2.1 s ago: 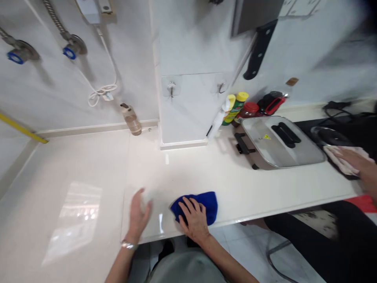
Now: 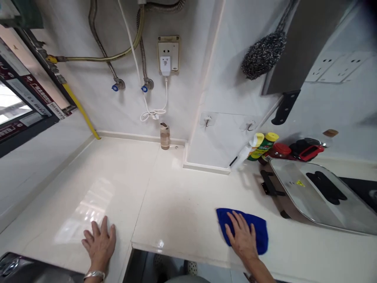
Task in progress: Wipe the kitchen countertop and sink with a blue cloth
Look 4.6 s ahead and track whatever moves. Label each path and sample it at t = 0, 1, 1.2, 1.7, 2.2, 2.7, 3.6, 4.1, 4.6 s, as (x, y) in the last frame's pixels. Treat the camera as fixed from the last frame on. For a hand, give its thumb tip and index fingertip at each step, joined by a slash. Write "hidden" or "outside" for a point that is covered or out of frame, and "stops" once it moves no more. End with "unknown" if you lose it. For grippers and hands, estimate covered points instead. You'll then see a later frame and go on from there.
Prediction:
blue cloth: (242, 230) (159, 208) (182, 221) (211, 205) (143, 198) (142, 237) (69, 215) (45, 230) (85, 253)
left hand: (111, 224)/(105, 217) (112, 226)/(103, 220) (112, 227)/(104, 221) (113, 230)/(105, 221) (118, 230)/(107, 222) outside outside outside outside
right hand: (227, 225)/(227, 214) (147, 221)/(146, 206) (173, 233)/(168, 218) (199, 207)/(203, 192) (130, 204)/(133, 193) (139, 250)/(126, 242) (53, 232)/(48, 225) (21, 253)/(17, 248) (73, 279)/(64, 275)

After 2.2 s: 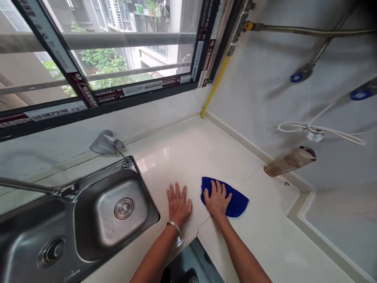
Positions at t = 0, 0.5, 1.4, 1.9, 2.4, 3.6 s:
blue cloth: (224, 197) (211, 230) (163, 156) (148, 154) (164, 193) (146, 262)
left hand: (189, 200)/(185, 186) (148, 232)/(152, 217) outside outside outside outside
right hand: (208, 190)/(213, 182) (199, 234)/(195, 218) (152, 160)/(151, 153) (136, 157)/(134, 152) (153, 201)/(148, 193) (143, 279)/(125, 276)

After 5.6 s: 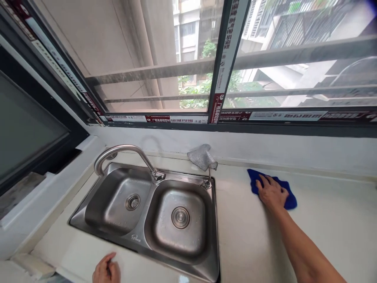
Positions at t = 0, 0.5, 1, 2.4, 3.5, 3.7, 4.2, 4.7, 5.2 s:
blue cloth: (272, 189) (277, 255) outside (143, 282) (71, 249) (90, 271) outside outside (109, 279)
right hand: (260, 181)/(260, 175) (260, 255)/(262, 233) outside outside/(133, 281) (60, 263)/(58, 258) outside unknown

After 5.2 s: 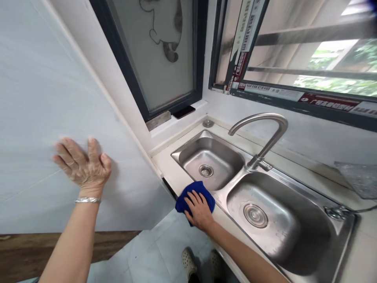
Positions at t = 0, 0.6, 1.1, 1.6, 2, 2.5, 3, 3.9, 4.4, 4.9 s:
blue cloth: (195, 201) (210, 216) outside outside outside outside outside outside outside outside
left hand: (106, 157)/(91, 139) (197, 202)/(209, 178) unknown
right hand: (186, 211)/(184, 199) (204, 233)/(196, 215) outside outside outside outside outside/(348, 282) outside outside outside

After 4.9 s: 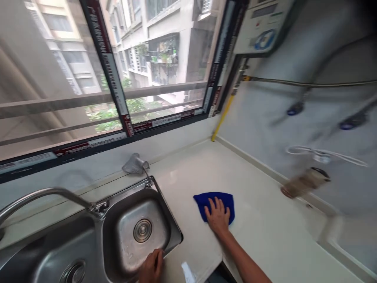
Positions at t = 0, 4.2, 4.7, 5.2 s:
blue cloth: (214, 207) (241, 172) (218, 150) (183, 159)
right hand: (208, 208)/(210, 200) (233, 170)/(237, 167) (211, 148)/(215, 146) (174, 161)/(178, 156)

